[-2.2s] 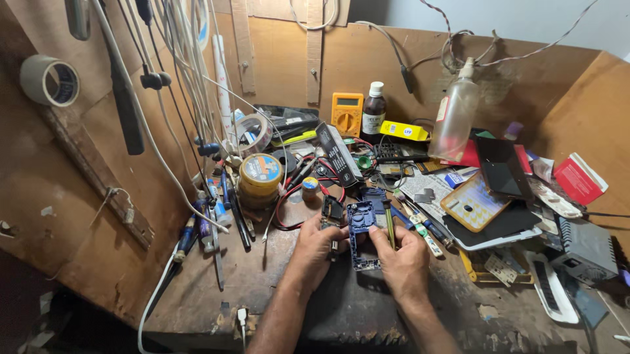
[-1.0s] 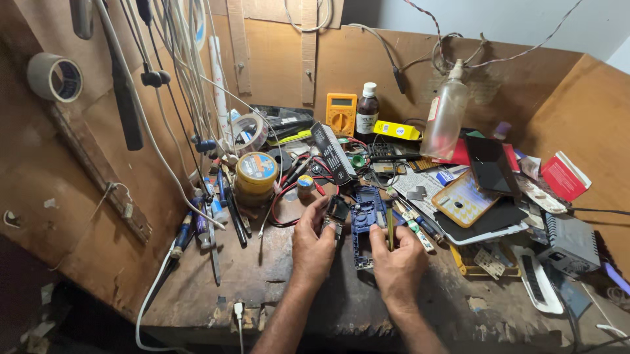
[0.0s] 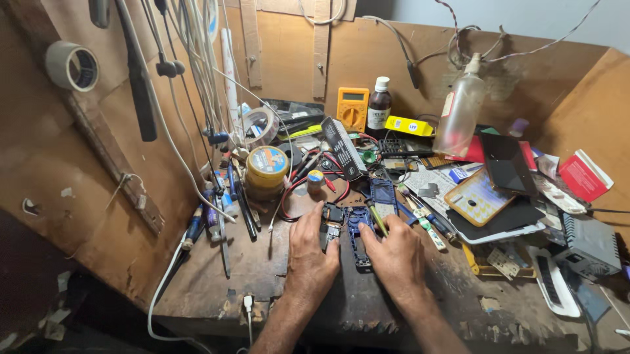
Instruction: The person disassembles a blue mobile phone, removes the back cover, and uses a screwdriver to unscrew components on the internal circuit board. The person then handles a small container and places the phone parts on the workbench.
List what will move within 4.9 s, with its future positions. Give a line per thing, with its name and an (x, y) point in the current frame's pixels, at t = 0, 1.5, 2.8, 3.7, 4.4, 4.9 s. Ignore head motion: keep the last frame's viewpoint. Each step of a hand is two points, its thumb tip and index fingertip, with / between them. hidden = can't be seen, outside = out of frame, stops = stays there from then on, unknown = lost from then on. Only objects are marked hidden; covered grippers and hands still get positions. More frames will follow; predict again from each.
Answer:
blue phone back housing: (360, 237) (374, 230) stops
yellow-green screwdriver: (378, 220) hidden (399, 227) stops
left hand: (333, 241)/(319, 202) (438, 255)/(440, 210) (491, 290)/(500, 254) (489, 283)/(493, 254) (485, 286)/(487, 257) (484, 285)/(486, 258)
right hand: (364, 226)/(379, 229) (575, 257)/(592, 248) (594, 272)/(610, 284) (592, 270)/(616, 283) (600, 270)/(612, 282) (587, 269)/(611, 283)

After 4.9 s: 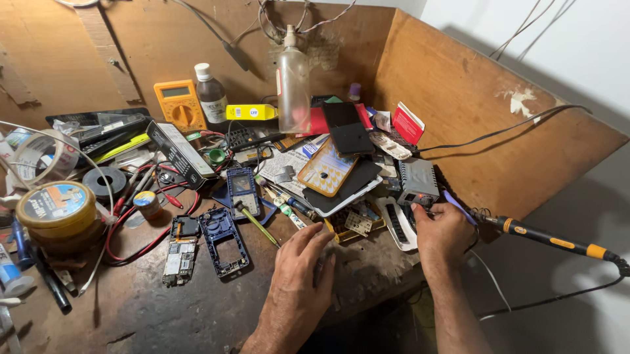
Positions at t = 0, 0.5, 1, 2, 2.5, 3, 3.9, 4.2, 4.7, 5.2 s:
purple soldering iron: (458, 206) (458, 206) (458, 206) (458, 206) (458, 206) (458, 206) (458, 206) (393, 224) (298, 251) (302, 247)
left hand: (331, 260)/(327, 234) (331, 266)/(327, 236) (330, 267)/(325, 239) (326, 266)/(322, 238) (325, 266)/(321, 239) (320, 264)/(316, 239) (300, 263)/(294, 239) (325, 271)/(320, 243) (280, 248)/(287, 242) (282, 246)/(295, 253)
right hand: (414, 205)/(431, 210) (417, 206)/(432, 209) (419, 201)/(430, 207) (420, 204)/(433, 207) (420, 205)/(432, 209) (443, 214)/(455, 214) (440, 225)/(447, 222) (375, 243)/(373, 238) (350, 240)/(340, 232) (337, 245)/(322, 231)

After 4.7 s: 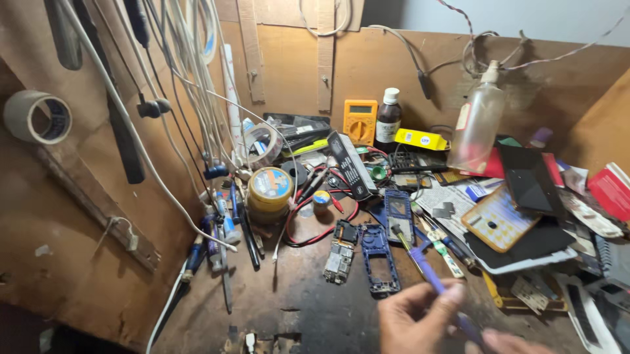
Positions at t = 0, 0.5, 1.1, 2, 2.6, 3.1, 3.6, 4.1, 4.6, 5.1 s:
purple soldering iron: (439, 290) (445, 288) (482, 296) (398, 258) (401, 274) (406, 281) (405, 287) (401, 287) (398, 286) (396, 287)
left hand: (457, 289)/(460, 284) (458, 287)/(465, 299) (375, 279)/(370, 258) (335, 268)/(317, 227) (333, 266)/(313, 227) (333, 266)/(316, 235) (333, 265)/(321, 243) stops
right hand: (519, 307)/(504, 292) (501, 306)/(483, 282) (496, 302)/(495, 305) (356, 284)/(386, 249) (391, 271)/(390, 250) (388, 273)/(386, 254) (378, 279)/(380, 267) (373, 277)/(377, 264) (372, 279)/(377, 264) (368, 280)/(371, 265)

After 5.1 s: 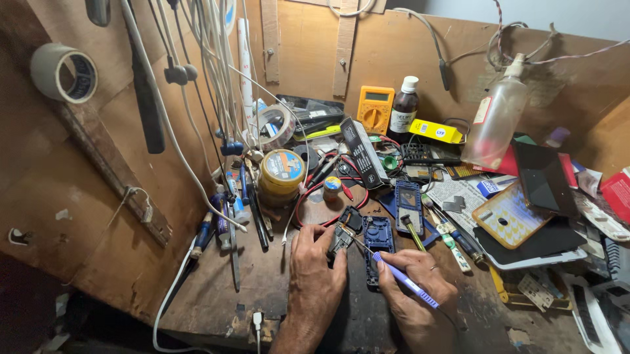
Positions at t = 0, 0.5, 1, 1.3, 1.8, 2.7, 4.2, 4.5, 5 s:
purple soldering iron: (404, 278) (406, 281) (405, 280) (406, 279) (407, 282) (398, 281) (403, 278) (415, 280) (423, 270)
right hand: (380, 269)/(384, 254) (381, 271)/(386, 257) (381, 268)/(386, 254) (383, 270)/(389, 253) (384, 269)/(388, 257) (375, 274)/(376, 255) (382, 266)/(385, 249) (393, 256)/(395, 234) (390, 258)/(407, 247)

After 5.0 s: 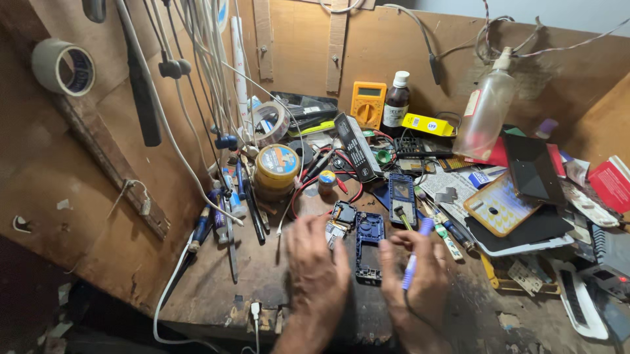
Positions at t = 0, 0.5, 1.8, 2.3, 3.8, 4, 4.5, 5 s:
blue phone back housing: (370, 247) (374, 232) (334, 221) (324, 224) stops
purple soldering iron: (415, 254) (443, 258) (418, 264) (412, 262) (404, 264) stops
left hand: (340, 239)/(328, 219) (377, 262)/(363, 244) (322, 229)/(327, 234) (316, 225)/(327, 231) (310, 229)/(322, 231) stops
right hand: (383, 244)/(400, 233) (415, 240)/(429, 237) (418, 244)/(401, 227) (390, 251)/(392, 242) (383, 255)/(385, 244) stops

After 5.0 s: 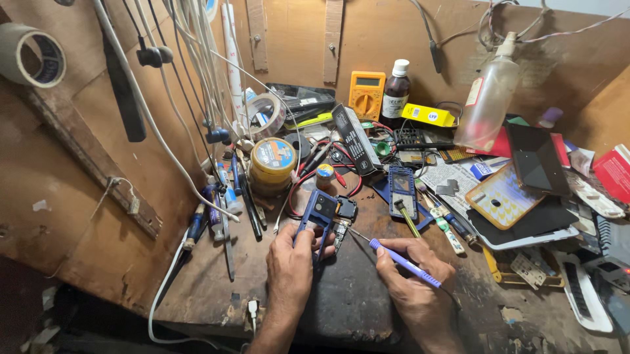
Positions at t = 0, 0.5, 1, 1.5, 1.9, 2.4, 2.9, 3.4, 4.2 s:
phone circuit board: (342, 221) (342, 221) (342, 221) (331, 228) (348, 216) (344, 219) (349, 217) stops
blue phone back housing: (316, 222) (316, 222) (315, 221) (315, 218) (344, 203) (326, 205) (324, 212) (329, 197) (328, 198)
purple soldering iron: (403, 262) (401, 259) (411, 258) (413, 257) (427, 261) (425, 258) (419, 258) (408, 258) (403, 257)
left hand: (307, 227)/(319, 228) (307, 226)/(319, 228) (308, 224)/(319, 227) (306, 219)/(299, 222) (332, 205)/(328, 202) (309, 211)/(305, 207) (323, 226)/(310, 205) (339, 218)/(337, 211) (336, 218)/(335, 211)
right hand: (380, 253)/(383, 242) (380, 253)/(380, 242) (388, 248)/(390, 238) (390, 244)/(394, 236) (406, 244)/(407, 234) (405, 242)/(406, 235) (398, 243)/(400, 230) (385, 248)/(387, 233) (381, 249)/(383, 235)

